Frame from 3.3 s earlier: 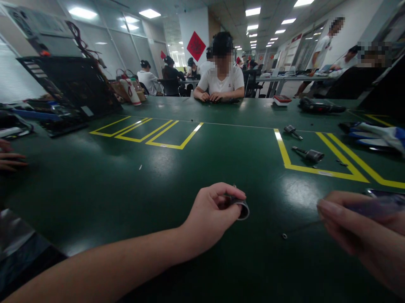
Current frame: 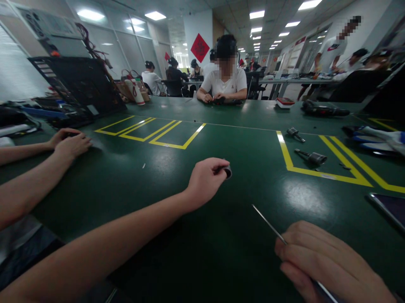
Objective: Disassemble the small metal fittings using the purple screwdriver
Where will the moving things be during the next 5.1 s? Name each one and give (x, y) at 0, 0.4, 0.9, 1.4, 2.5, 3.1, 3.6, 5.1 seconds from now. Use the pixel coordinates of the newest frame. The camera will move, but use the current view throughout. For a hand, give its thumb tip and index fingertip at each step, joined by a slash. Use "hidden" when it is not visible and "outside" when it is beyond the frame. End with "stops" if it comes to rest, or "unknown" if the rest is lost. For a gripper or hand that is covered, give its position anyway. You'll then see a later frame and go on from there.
purple screwdriver: hidden (369, 161) (324, 153) (291, 177) (333, 206) (314, 214) (321, 213) (305, 244)
cylindrical metal fitting: (226, 172) (206, 150) stops
cylindrical metal fitting: (315, 158) (315, 158) (305, 154) (272, 178) (251, 214) (237, 188) (240, 194) (242, 201)
left hand: (225, 171)/(231, 165) (205, 149)/(208, 145) (208, 146)/(207, 139) (213, 147)/(214, 140) (251, 223)/(251, 213) (246, 204)/(246, 179) (245, 206)/(244, 182) (245, 209)/(248, 192)

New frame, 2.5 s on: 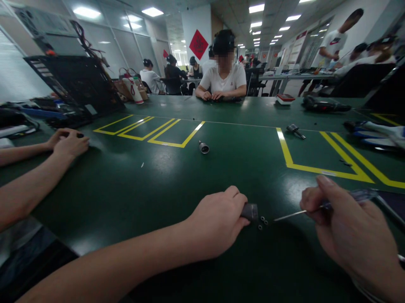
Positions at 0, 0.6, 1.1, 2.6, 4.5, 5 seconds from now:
purple screwdriver: (332, 204) (312, 212) (320, 211) (303, 243) hidden hidden
cylindrical metal fitting: (249, 212) (234, 187) (238, 193) (240, 200) stops
left hand: (249, 221)/(249, 212) (244, 203)/(243, 177) (243, 204)/(242, 180) (243, 208)/(246, 191) (244, 205)/(246, 192) (241, 205)/(244, 192)
right hand: (313, 177)/(310, 207) (284, 193)/(288, 222) (310, 193)/(298, 211) (280, 228)/(266, 236) unknown

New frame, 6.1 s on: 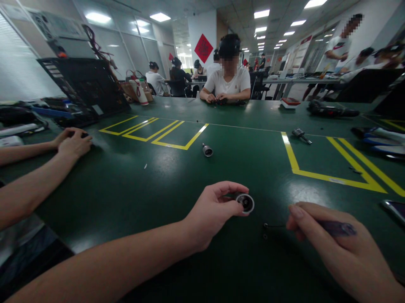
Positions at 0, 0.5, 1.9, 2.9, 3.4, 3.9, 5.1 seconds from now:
purple screwdriver: (320, 227) (335, 234) hidden (297, 273) (323, 225) (311, 217) (304, 268)
cylindrical metal fitting: (244, 204) (246, 203) (245, 209) (245, 208) (238, 195) (244, 198) (245, 209)
left hand: (250, 211)/(250, 193) (251, 212)/(251, 191) (247, 206)/(255, 197) (248, 207)/(254, 196) (245, 204)/(242, 183) (247, 205)/(245, 186) (245, 205)/(257, 197)
right hand: (287, 209)/(292, 235) (314, 223)/(299, 229) unknown

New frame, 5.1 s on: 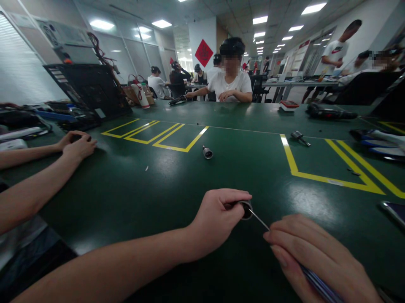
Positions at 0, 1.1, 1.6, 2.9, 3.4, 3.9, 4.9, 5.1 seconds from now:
purple screwdriver: (301, 266) (276, 157) (269, 166) stops
cylindrical metal fitting: (244, 210) (239, 153) (242, 159) (240, 157) (238, 158) (239, 160) (239, 156) (239, 157)
left hand: (244, 206)/(256, 198) (247, 161)/(245, 153) (248, 163)/(245, 161) (245, 161)/(243, 159) (236, 158)/(241, 159) (234, 159)/(241, 162) (238, 159)/(241, 157) (242, 160)/(242, 158)
right hand: (279, 248)/(264, 243) (269, 151)/(267, 155) (260, 160)/(257, 165) (263, 157)/(259, 161) (265, 158)/(262, 162) (257, 161)/(253, 164) (264, 159)/(260, 164) (258, 163)/(254, 164)

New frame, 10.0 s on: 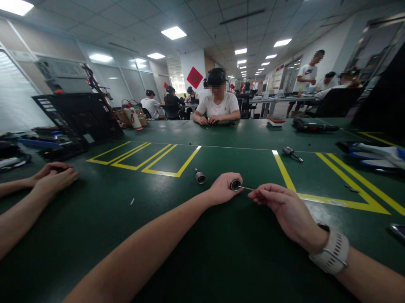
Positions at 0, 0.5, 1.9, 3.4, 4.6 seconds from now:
cylindrical metal fitting: (235, 185) (235, 183) (228, 175) (233, 179) (236, 183)
left hand: (242, 190)/(239, 189) (236, 184)/(237, 185) (233, 179)/(233, 176) (233, 180)/(238, 181) (237, 187)/(241, 183)

